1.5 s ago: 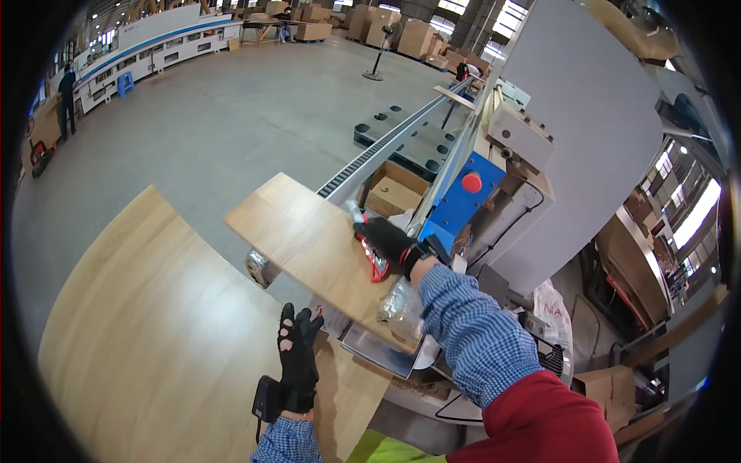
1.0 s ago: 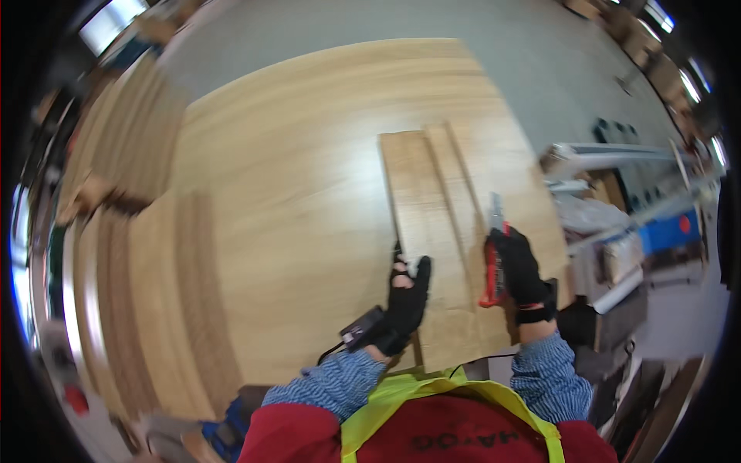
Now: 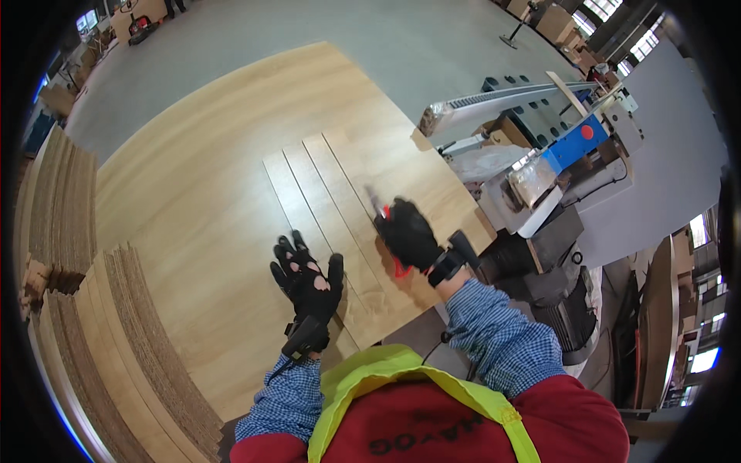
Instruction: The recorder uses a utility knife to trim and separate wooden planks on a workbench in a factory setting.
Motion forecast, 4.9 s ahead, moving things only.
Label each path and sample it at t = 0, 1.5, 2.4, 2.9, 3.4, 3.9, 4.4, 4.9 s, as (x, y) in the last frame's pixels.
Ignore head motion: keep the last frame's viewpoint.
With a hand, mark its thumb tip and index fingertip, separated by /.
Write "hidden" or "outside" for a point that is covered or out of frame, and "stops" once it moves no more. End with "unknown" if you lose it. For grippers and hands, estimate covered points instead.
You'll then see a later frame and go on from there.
red utility knife: (388, 231) (384, 230) (531, 149) (469, 149) (382, 239) (378, 227) (408, 246) (389, 356)
set of four light oak planks: (567, 93) (567, 93) (567, 93) (449, 142) (331, 217) (336, 230) (332, 248) (359, 247)
left hand: (334, 257)/(295, 235) (343, 262)/(310, 235) (401, 186)/(389, 164) (407, 175)/(405, 159) (333, 263)/(301, 242) (344, 270)/(309, 247) (318, 253)/(285, 224) (273, 177)/(269, 152)
right hand: (380, 222)/(392, 219) (376, 217)/(382, 225) (526, 138)/(530, 145) (464, 129)/(462, 141) (377, 221)/(391, 209) (368, 212)/(382, 206) (401, 225)/(406, 237) (396, 340)/(386, 348)

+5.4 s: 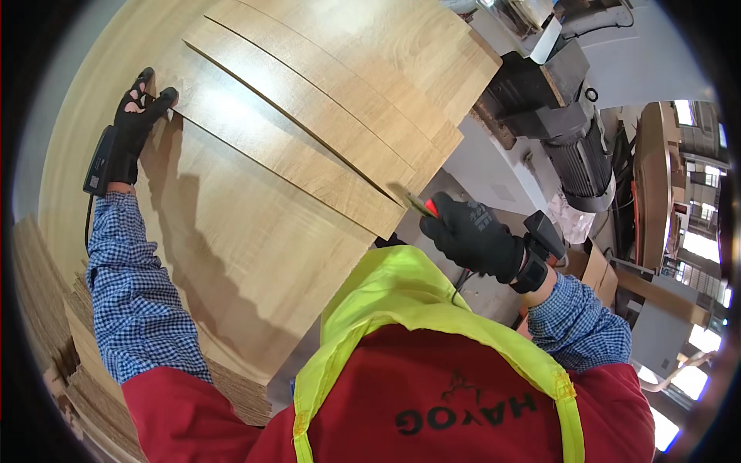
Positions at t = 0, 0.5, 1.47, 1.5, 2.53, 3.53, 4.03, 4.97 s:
red utility knife: (428, 210) hidden hidden hidden (443, 217) hidden hidden (462, 197)
set of four light oak planks: (324, 116) (344, 127) (344, 127) (344, 127) (320, 123) (341, 114) stops
left hand: (170, 93)/(152, 72) (484, 246)/(486, 211) (485, 224)/(482, 199) (483, 227)/(482, 204) (230, 49)/(187, 28) (488, 206)/(496, 179) (492, 210)/(490, 180) (308, 53)/(283, 17)
right hand: (426, 223)/(435, 220) (435, 244)/(427, 232) (435, 241)/(431, 234) (435, 241)/(431, 235) (439, 237)/(434, 222) (457, 220)/(443, 200) (450, 217)/(452, 213) (460, 220)/(455, 204)

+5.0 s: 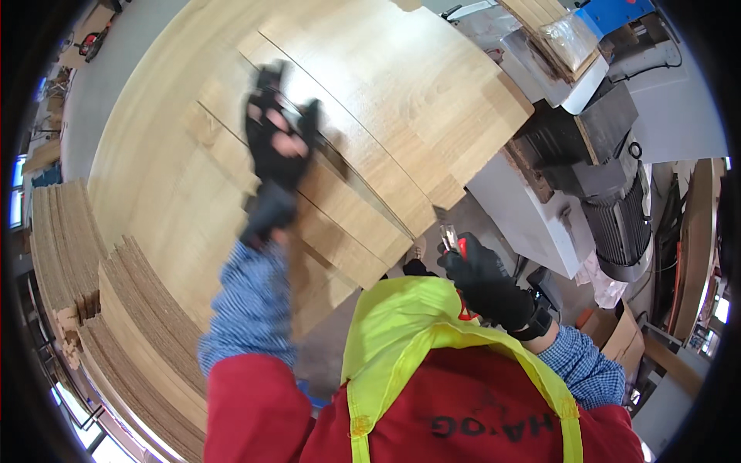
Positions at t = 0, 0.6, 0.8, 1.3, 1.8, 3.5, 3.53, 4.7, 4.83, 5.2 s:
red utility knife: (455, 255) (442, 226) (455, 233) hidden hidden (447, 278) (448, 279) (206, 423) (211, 403) (210, 390)
set of light oak planks: hidden hidden hidden hidden hidden (357, 243) (359, 239) (185, 401) stops
set of four light oak planks: (336, 162) (330, 163) (355, 152) (355, 152) (355, 152) (344, 250) (348, 248) (176, 400) stops
left hand: (311, 102)/(282, 69) (234, 87)/(210, 63) (264, 82)/(249, 53) (505, 251)/(507, 222) (498, 251)/(505, 224) (375, 314)/(359, 300) (376, 312)/(361, 298) (182, 427)/(172, 416) (198, 450)/(178, 444) (262, 445)/(252, 431)
right hand: (448, 278)/(447, 262) (443, 246)/(444, 232) (461, 248)/(466, 231) (456, 255)/(446, 242) (454, 253)/(449, 254) (434, 271)/(434, 269) (434, 272)/(432, 269) (182, 419)/(191, 412) (194, 404)/(197, 392) (185, 383)/(195, 382)

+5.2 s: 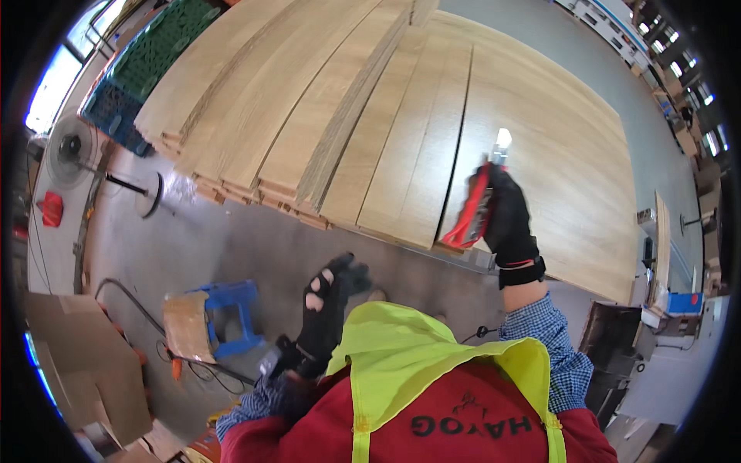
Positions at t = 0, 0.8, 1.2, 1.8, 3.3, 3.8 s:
red utility knife: (478, 197) (504, 253) (489, 262) (481, 269) (487, 114) (491, 104)
set of light oak planks: (405, 156) (443, 163) (444, 156) (442, 140) (451, 41) (459, 37)
set of four light oak planks: (405, 141) (435, 140) (443, 138) (443, 126) (453, 30) (460, 28)
left hand: (356, 282)/(355, 259) (384, 213)/(384, 209) (373, 223)/(380, 206) (370, 208)/(379, 193) (386, 77)/(389, 74) (424, 70)/(416, 69)
right hand: (494, 168)/(478, 177) (484, 234)/(492, 213) (508, 227)/(496, 214) (480, 240)/(481, 229) (492, 86)/(484, 82) (494, 81)/(487, 77)

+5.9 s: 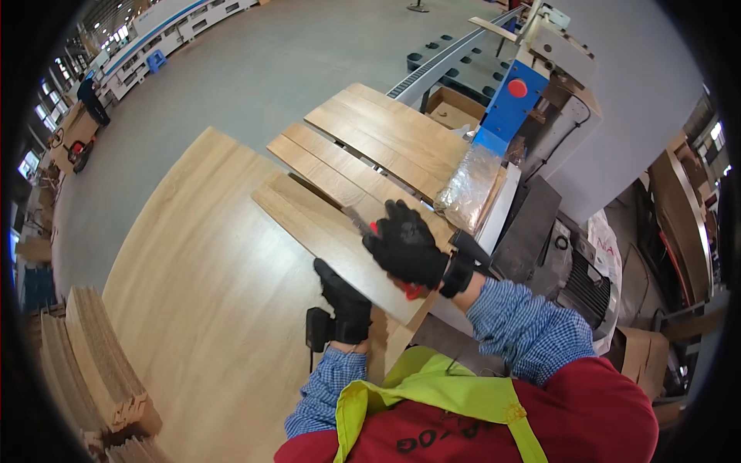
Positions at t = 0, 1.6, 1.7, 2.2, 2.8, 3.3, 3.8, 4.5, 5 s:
red utility knife: (382, 245) (367, 247) (359, 263) (341, 275) (366, 253) (450, 122) (357, 245) (302, 353) (318, 414)
set of light oak planks: (345, 231) (260, 258) (260, 258) (260, 258) (260, 258) hidden hidden hidden hidden
set of light oak planks: (391, 137) (319, 243) (311, 258) (307, 268) (306, 255) stops
set of light oak planks: (493, 28) (493, 28) (493, 28) (493, 28) (493, 28) (396, 134) (295, 257) (248, 393) (240, 445)
left hand: (323, 269)/(327, 259) (302, 280)/(288, 265) (295, 296)/(273, 281) (288, 301)/(265, 285) (278, 300)/(256, 288) (368, 211)/(358, 196) (270, 288)/(265, 280) (255, 367)/(233, 360) (253, 442)/(239, 429)
right hand: (362, 241)/(379, 227) (353, 231)/(362, 222) (342, 252)/(354, 243) (329, 265)/(340, 236) (355, 240)/(364, 251) (438, 110)/(435, 114) (343, 235)/(352, 234) (285, 339)/(299, 337) (291, 406)/(304, 398)

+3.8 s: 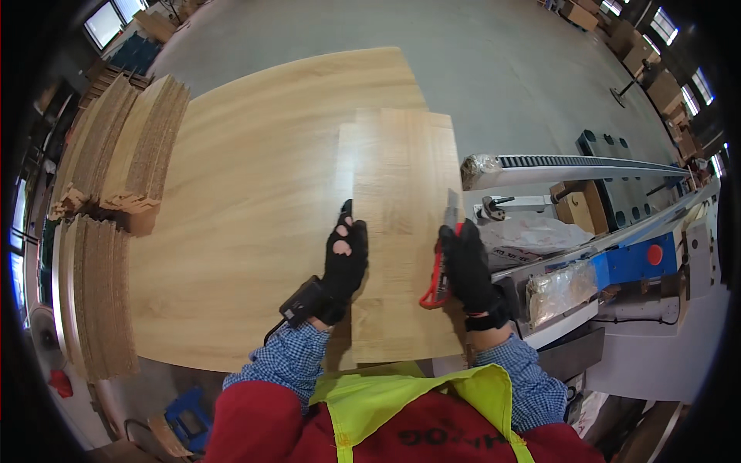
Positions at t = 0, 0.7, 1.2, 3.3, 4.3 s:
red utility knife: (443, 252) (318, 292) (283, 348) hidden hidden
set of light oak planks: (405, 231) (279, 284) (228, 307) (256, 302) (256, 302)
left hand: (342, 220)/(345, 211) (267, 266)/(254, 245) (207, 319)/(206, 302) (261, 429)/(276, 417) (260, 427)/(271, 416)
right hand: (440, 234)/(447, 239) (316, 271)/(328, 278) (269, 325)/(285, 327) (243, 405)/(246, 395) (245, 403)/(247, 396)

